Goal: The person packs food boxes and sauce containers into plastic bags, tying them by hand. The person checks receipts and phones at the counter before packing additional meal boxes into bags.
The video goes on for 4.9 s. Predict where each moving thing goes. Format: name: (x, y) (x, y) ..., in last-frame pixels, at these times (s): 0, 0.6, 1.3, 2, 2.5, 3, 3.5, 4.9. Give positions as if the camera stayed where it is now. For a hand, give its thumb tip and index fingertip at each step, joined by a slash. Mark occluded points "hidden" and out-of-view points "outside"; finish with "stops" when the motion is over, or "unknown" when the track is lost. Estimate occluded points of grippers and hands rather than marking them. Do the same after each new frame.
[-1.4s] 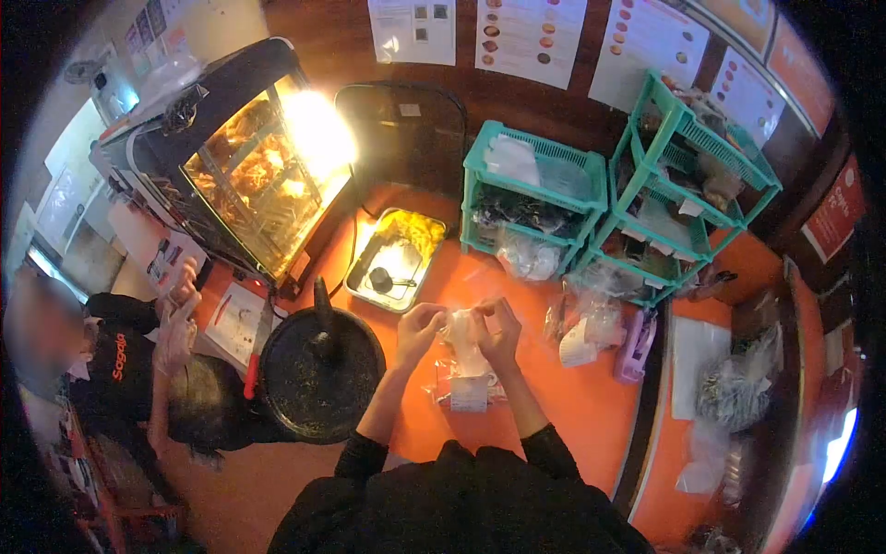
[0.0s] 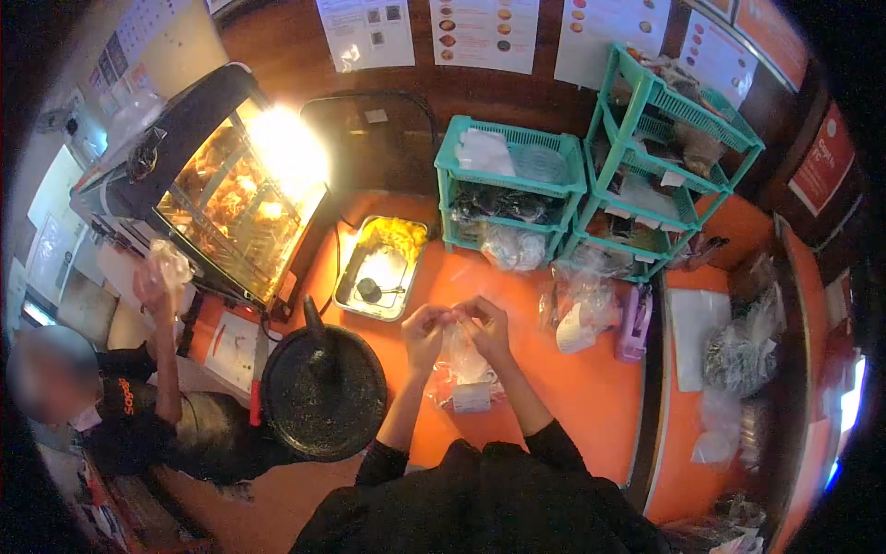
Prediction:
small plastic bag with cup and label: (465, 371) (465, 371) (467, 374) (476, 376) (473, 381) (640, 467) (708, 477) (714, 489)
left hand: (448, 315)/(448, 314) (447, 315)/(447, 312) (449, 318)/(449, 317) (463, 332)/(468, 328) (413, 340)/(408, 323) (624, 476)/(647, 425) (688, 483)/(697, 453) (660, 456)/(672, 449)
right hand: (457, 315)/(459, 312) (462, 311)/(463, 308) (459, 319)/(460, 313) (472, 309)/(464, 305) (455, 340)/(450, 335) (682, 454)/(691, 441) (769, 461)/(787, 455) (700, 423)/(706, 428)

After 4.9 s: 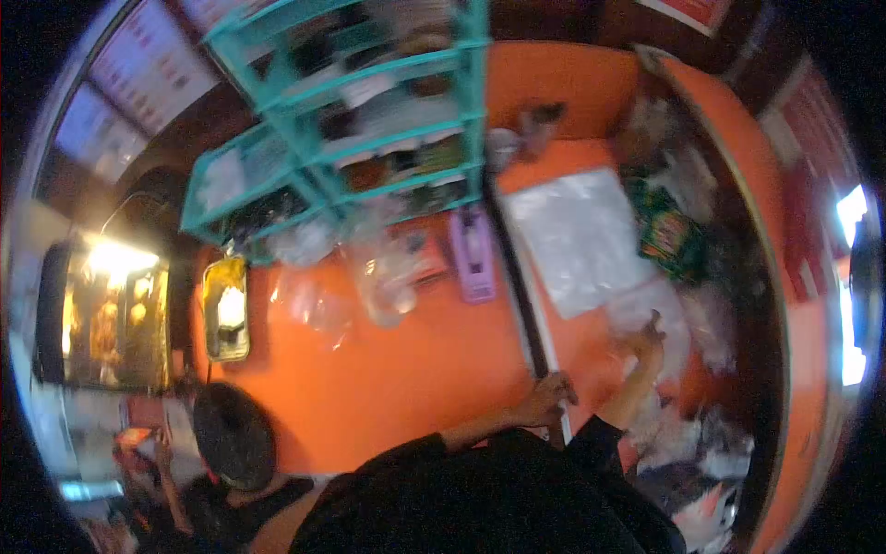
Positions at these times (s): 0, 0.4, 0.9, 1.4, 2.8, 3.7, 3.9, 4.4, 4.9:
large clear plastic bag: hidden hidden (567, 242) (568, 233) (792, 255) (446, 490) (464, 545) outside outside
left hand: (562, 408)/(574, 398) (578, 381)/(580, 359) (561, 271)/(540, 247) (533, 259)/(544, 264) (552, 289)/(550, 285) (401, 462)/(419, 449) (423, 480)/(436, 468) outside outside
right hand: (629, 336)/(642, 337) (689, 303)/(697, 300) (579, 242)/(573, 235) (549, 253)/(563, 252) (780, 299)/(766, 285) (577, 506)/(543, 492) outside outside outside

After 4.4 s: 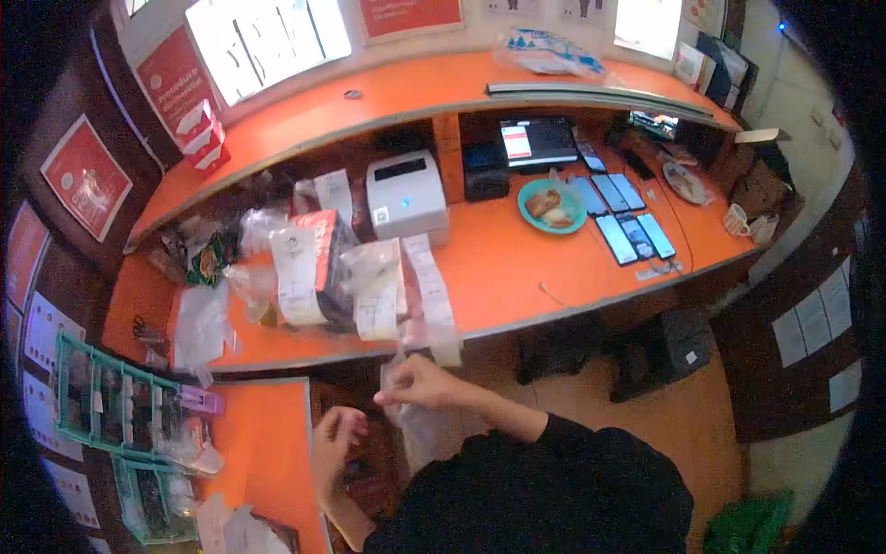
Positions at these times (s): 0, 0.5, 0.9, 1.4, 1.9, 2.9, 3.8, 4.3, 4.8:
large clear plastic bag: (422, 415) (539, 311) (550, 245) (521, 237) (540, 234) (570, 245) (462, 312) (478, 323) (481, 253)
left hand: (350, 413)/(361, 418) (503, 298)/(494, 304) (521, 254)/(519, 264) (515, 273)/(515, 282) (509, 237)/(508, 242) (504, 275)/(500, 260) (419, 327)/(400, 318) (459, 296)/(445, 273) (418, 304)/(407, 306)
right hand: (384, 405)/(396, 404) (548, 288)/(552, 287) (528, 208)/(531, 209) (501, 167)/(525, 148) (514, 198)/(509, 203) (590, 208)/(591, 201) (457, 276)/(468, 265) (466, 302)/(467, 271) (538, 190)/(560, 202)

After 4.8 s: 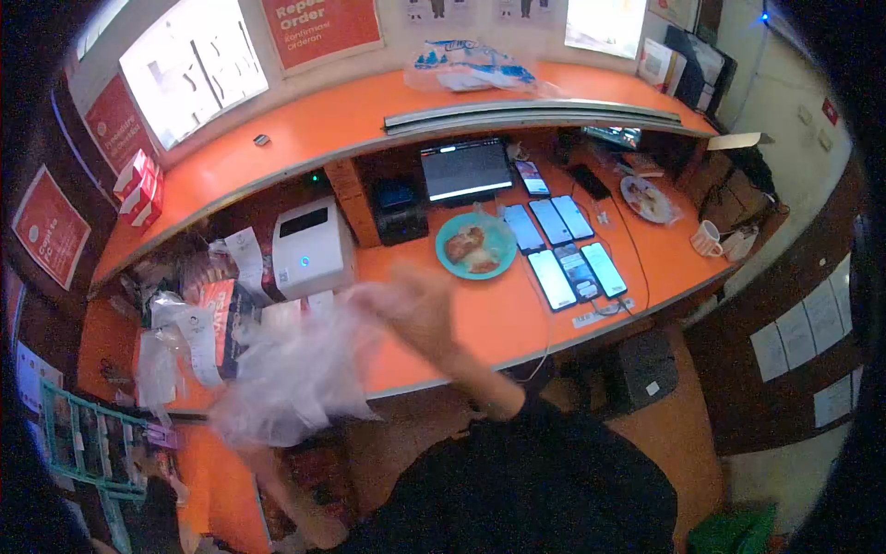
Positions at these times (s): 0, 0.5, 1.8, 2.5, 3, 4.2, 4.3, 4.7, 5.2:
large clear plastic bag: (298, 374) (313, 363) (236, 503) (212, 495) (200, 472) (203, 484) stops
left hand: (259, 412)/(252, 412) (248, 445)/(238, 437) (253, 507)/(225, 509) (222, 511)/(204, 511) (224, 495)/(219, 495) outside outside unknown
right hand: (344, 308)/(394, 306) (395, 261)/(411, 254) (232, 460)/(225, 461) (224, 460)/(226, 454) (179, 464)/(177, 461) (205, 515)/(204, 506) (212, 519)/(209, 511) (235, 509)/(226, 506) (232, 514)/(223, 507)

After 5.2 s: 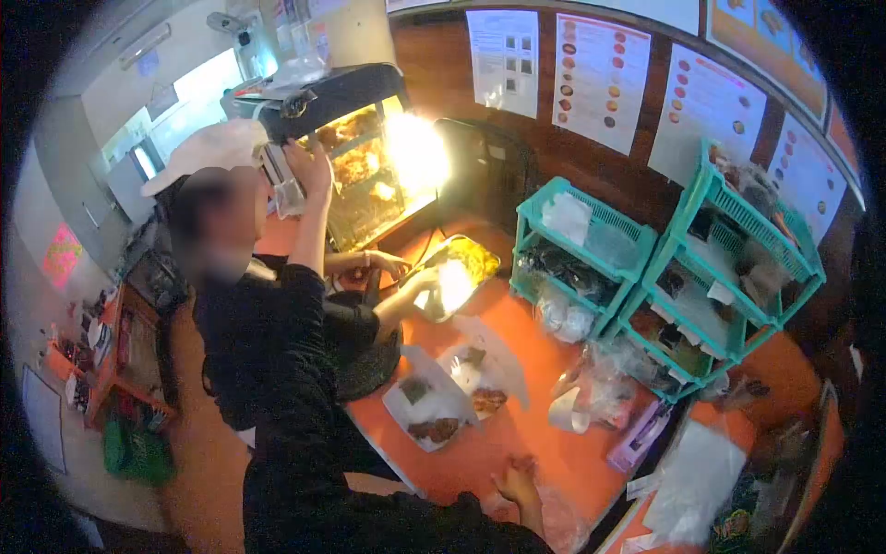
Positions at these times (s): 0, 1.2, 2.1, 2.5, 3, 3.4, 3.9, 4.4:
white paper receipt: (284, 180) (510, 363) (560, 465) stops
orange Mang Katsu meal box: (429, 409) (429, 409) (429, 409) (429, 409) (429, 409) (416, 427) (418, 447) (415, 448)
left hand: (316, 139)/(294, 138) (549, 408)/(551, 387) (529, 493)/(559, 457) (533, 493)/(560, 457) (477, 483)/(479, 470) (437, 495)/(431, 472) (365, 479)/(367, 476) (367, 487)/(370, 480)
right hand: (489, 475)/(512, 454) (538, 523)/(541, 521) (544, 481)/(559, 482) (551, 503)/(557, 508) (468, 434)/(491, 414) (432, 462)/(437, 431) (510, 400)/(512, 396) (563, 219)/(569, 218)

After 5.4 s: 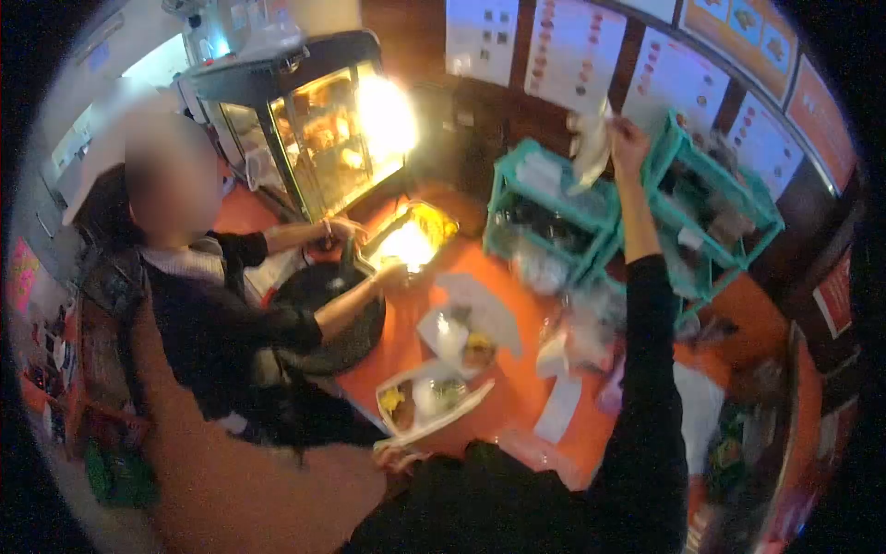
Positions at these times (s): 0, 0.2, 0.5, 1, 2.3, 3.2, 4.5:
orange Mang Katsu meal box: (426, 402) (425, 401) (425, 401) (425, 401) (454, 412) (446, 415) (447, 409)
small clear plastic sleeve: (591, 145) (611, 194) (505, 451) (499, 467) hidden hidden hidden
left hand: (430, 439)/(418, 431) (487, 475)/(479, 455) (505, 476)/(503, 445) (481, 494)/(494, 465) (429, 410)/(414, 420) (411, 418)/(410, 409) (431, 384)/(432, 375)
right hand: (610, 122)/(610, 120) (626, 212)/(621, 201) (517, 493)/(513, 490) (497, 414)/(494, 393) (478, 415)/(494, 412) (477, 425)/(493, 408) (473, 394)/(478, 389)

